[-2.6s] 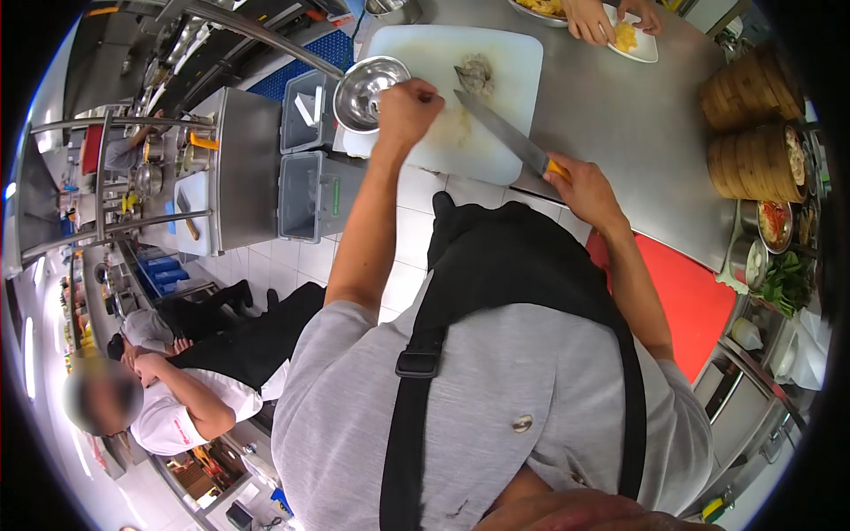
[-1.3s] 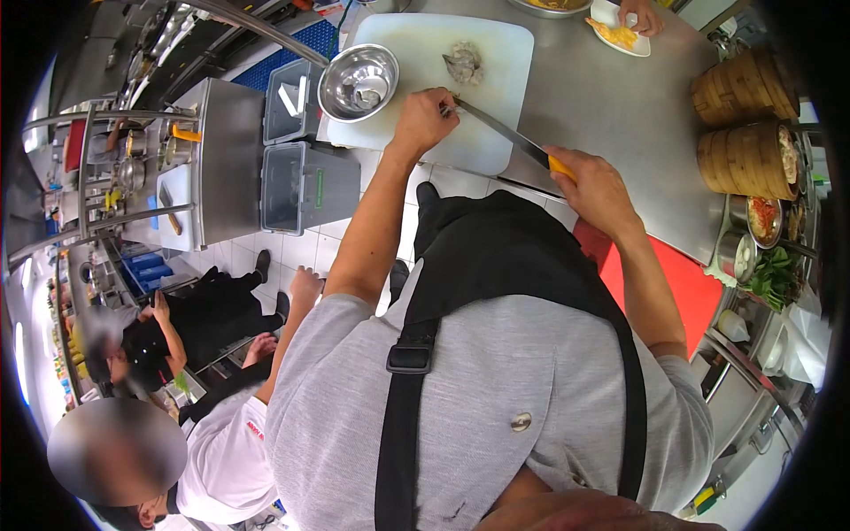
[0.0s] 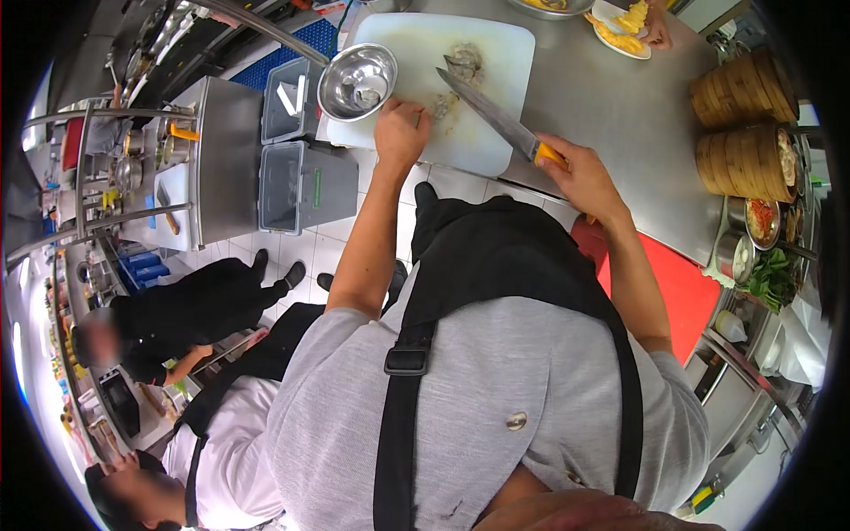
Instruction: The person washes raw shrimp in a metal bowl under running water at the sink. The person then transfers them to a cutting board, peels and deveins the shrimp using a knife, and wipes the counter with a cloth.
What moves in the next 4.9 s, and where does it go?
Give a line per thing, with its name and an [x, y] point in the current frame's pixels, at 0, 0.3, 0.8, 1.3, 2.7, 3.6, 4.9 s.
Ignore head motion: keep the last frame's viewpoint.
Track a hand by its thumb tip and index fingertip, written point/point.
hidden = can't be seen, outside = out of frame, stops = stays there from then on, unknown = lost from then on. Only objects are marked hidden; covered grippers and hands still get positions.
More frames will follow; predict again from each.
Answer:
large knife with yellow handle: [515, 133] [513, 145] [513, 149] [533, 181] [526, 157] [522, 160] [526, 166]
left hand: [427, 115]/[423, 110] [440, 110]/[436, 104] [440, 108]/[437, 101] [442, 105]/[432, 106] [430, 97]/[428, 106] [431, 99]/[424, 105] [438, 100]/[427, 109]
right hand: [540, 159]/[535, 134] [533, 166]/[527, 143] [534, 168]/[525, 146] [561, 194]/[548, 176] [549, 182]/[543, 157] [545, 182]/[539, 158] [550, 191]/[544, 168]

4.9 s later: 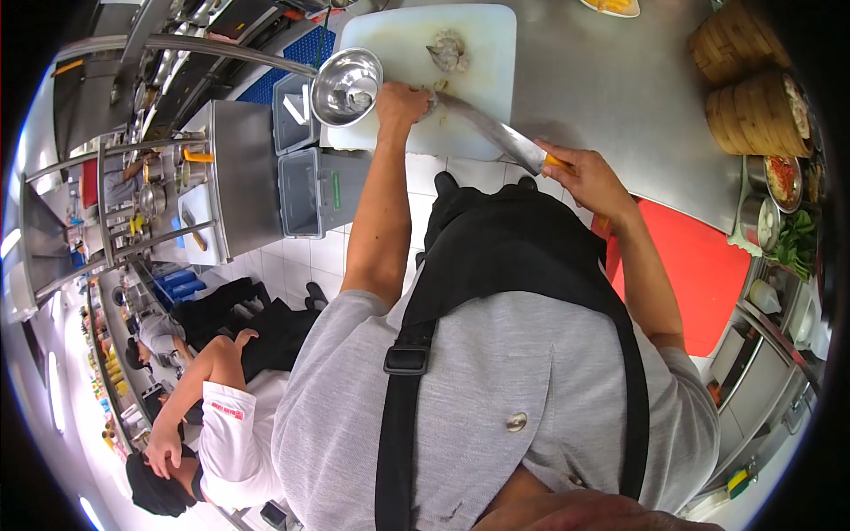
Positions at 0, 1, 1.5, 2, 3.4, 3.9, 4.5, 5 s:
large knife with yellow handle: [518, 146] [522, 146] [504, 118] [507, 114] [496, 118] [510, 113] [501, 127] [506, 136]
raw shrimp: [432, 101] [418, 59] [421, 31] stops
raw shrimp: [359, 101] [359, 101] hidden hidden [430, 113] [426, 102] [432, 100] [433, 102]
left hand: [428, 91]/[419, 102] [405, 61]/[395, 66] [376, 92]/[352, 94] [433, 106]/[421, 102] [427, 112]/[429, 108] [420, 108]/[415, 105] [430, 99]/[426, 93] [429, 99]/[427, 94]
right hand: [545, 168]/[538, 145] [560, 168]/[546, 145] [535, 142]/[527, 118] [538, 138]/[535, 120] [541, 148]/[530, 128] [544, 137]/[534, 113] [520, 141]/[510, 117] [527, 151]/[514, 126]

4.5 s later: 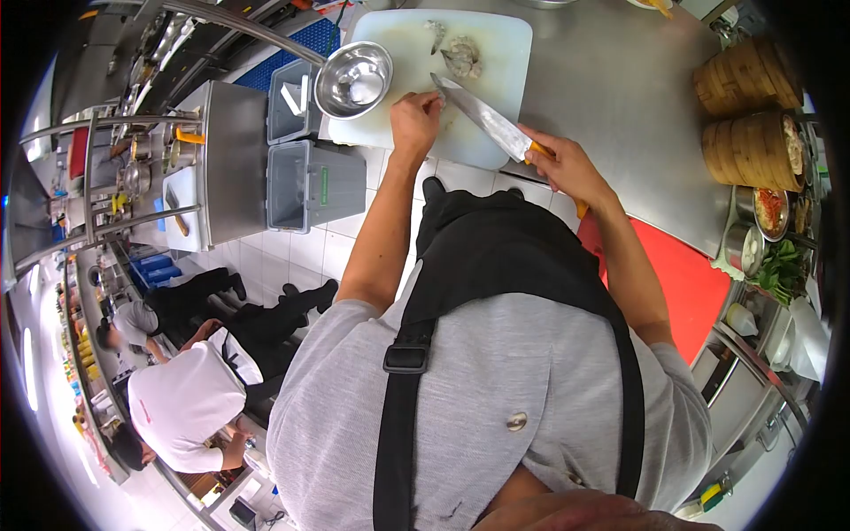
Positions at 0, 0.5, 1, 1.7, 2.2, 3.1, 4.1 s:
large knife with yellow handle: [510, 138] [513, 146] [540, 169] [519, 154] [525, 164] [529, 157] [522, 147]
raw shrimp: [442, 104] [443, 105] [444, 103] [439, 107] [441, 108] [439, 111] [432, 122]
left hand: [439, 102]/[436, 96] [438, 102]/[436, 97] [441, 96]/[429, 102] [434, 96]/[430, 99] [436, 94]/[431, 87] [427, 104]/[429, 96] [421, 120]/[418, 111]
right hand: [528, 153]/[518, 129] [533, 164]/[522, 138] [563, 186]/[552, 162] [545, 174]/[534, 145] [550, 187]/[541, 156] [553, 183]/[545, 154] [549, 170]/[541, 142]

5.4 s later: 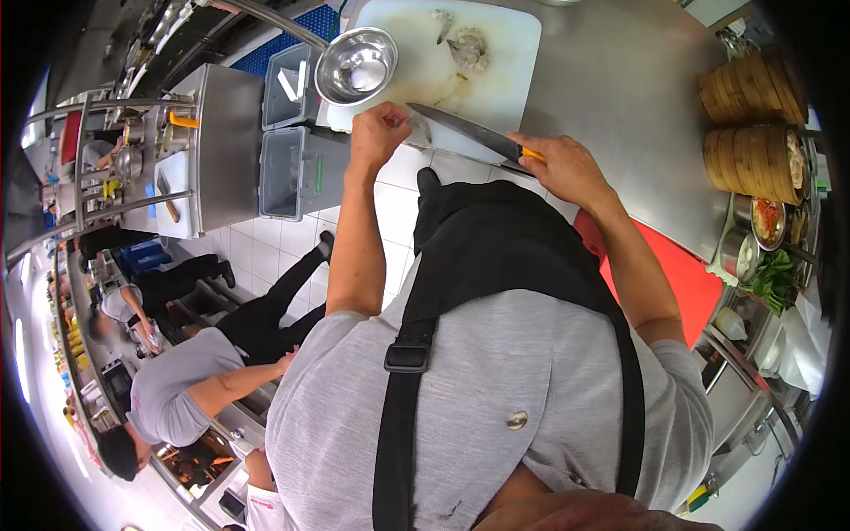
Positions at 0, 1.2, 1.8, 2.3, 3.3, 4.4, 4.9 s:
large knife with yellow handle: [494, 141] [512, 111] [506, 117] [507, 142] [490, 178] [518, 160] [510, 179]
small steel bowl: [356, 66] [345, 97] [404, 181] [411, 189] [416, 166] stops
raw shrimp: [420, 129] [443, 43] stops
left hand: [404, 124]/[401, 117] [330, 128]/[332, 129] [388, 212]/[388, 214] [391, 218]/[391, 224] [395, 195]/[400, 198] [396, 192]/[398, 205] [395, 187]/[396, 200]
right hand: [523, 158]/[511, 137] [546, 157]/[531, 125] [543, 156]/[524, 122] [528, 188]/[527, 154] [515, 201]/[509, 173] [529, 193]/[530, 166] [525, 207]/[528, 180]

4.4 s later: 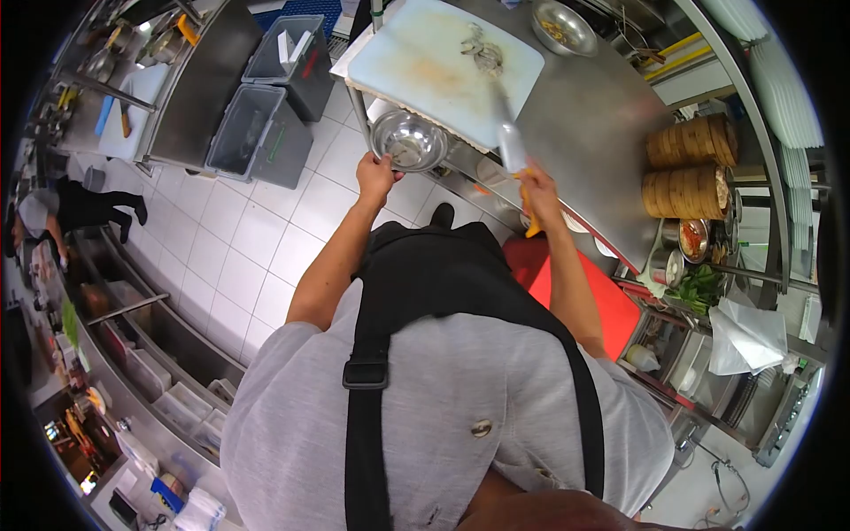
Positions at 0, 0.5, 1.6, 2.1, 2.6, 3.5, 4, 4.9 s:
large knife with yellow handle: [511, 146] [499, 161] [494, 154] [516, 155] [440, 161] [324, 115] [277, 71] [315, 86]
small steel bowl: [409, 139] [409, 136] [407, 139] [403, 139] [389, 137] [260, 129] [198, 151] [214, 96]
left hand: [388, 151]/[386, 164] [389, 147]/[385, 159] [387, 151]/[383, 163] [384, 150]/[380, 162] [372, 152]/[370, 163] [249, 155]/[251, 157] [199, 180]/[201, 186] [198, 119]/[197, 125]
right hand: [516, 172]/[517, 155] [510, 185]/[513, 166] [502, 177]/[508, 161] [520, 178]/[524, 161] [462, 182]/[463, 159] [359, 116]/[351, 111] [324, 57]/[298, 58] [343, 113]/[324, 94]

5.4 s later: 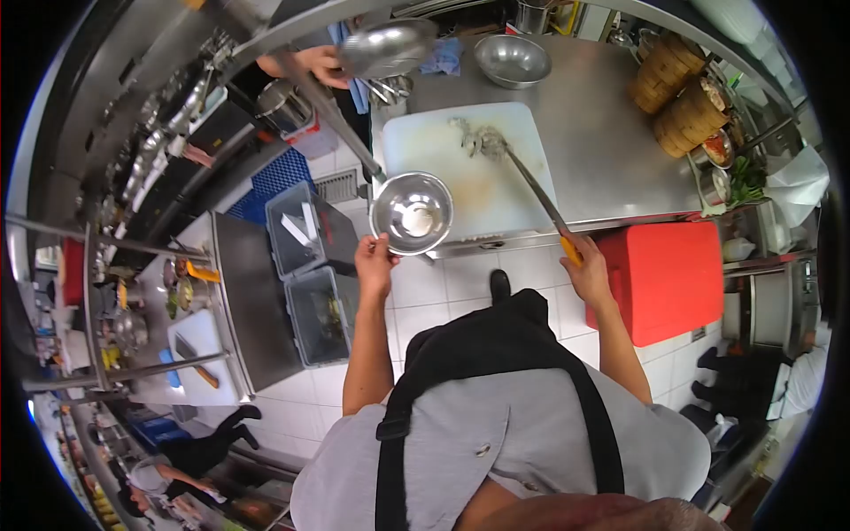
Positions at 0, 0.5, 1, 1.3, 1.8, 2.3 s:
large knife with yellow handle: [549, 210] [593, 199] [600, 227] [605, 238] [610, 245] [589, 264]
small steel bowl: [412, 212] [431, 189] stops
blue cloth: [442, 56] [442, 56] [448, 53] [474, 56] [538, 218] [535, 228]
left hand: [381, 232]/[381, 243] [430, 126]/[426, 126] [448, 59]/[439, 51] [481, 64]/[469, 51] [532, 223]/[537, 209] [505, 206]/[522, 196]
right hand: [564, 260]/[565, 229] [602, 247]/[605, 220] [592, 274]/[604, 250] [597, 280]/[609, 258] [609, 288]/[616, 261] [611, 307]/[599, 290]

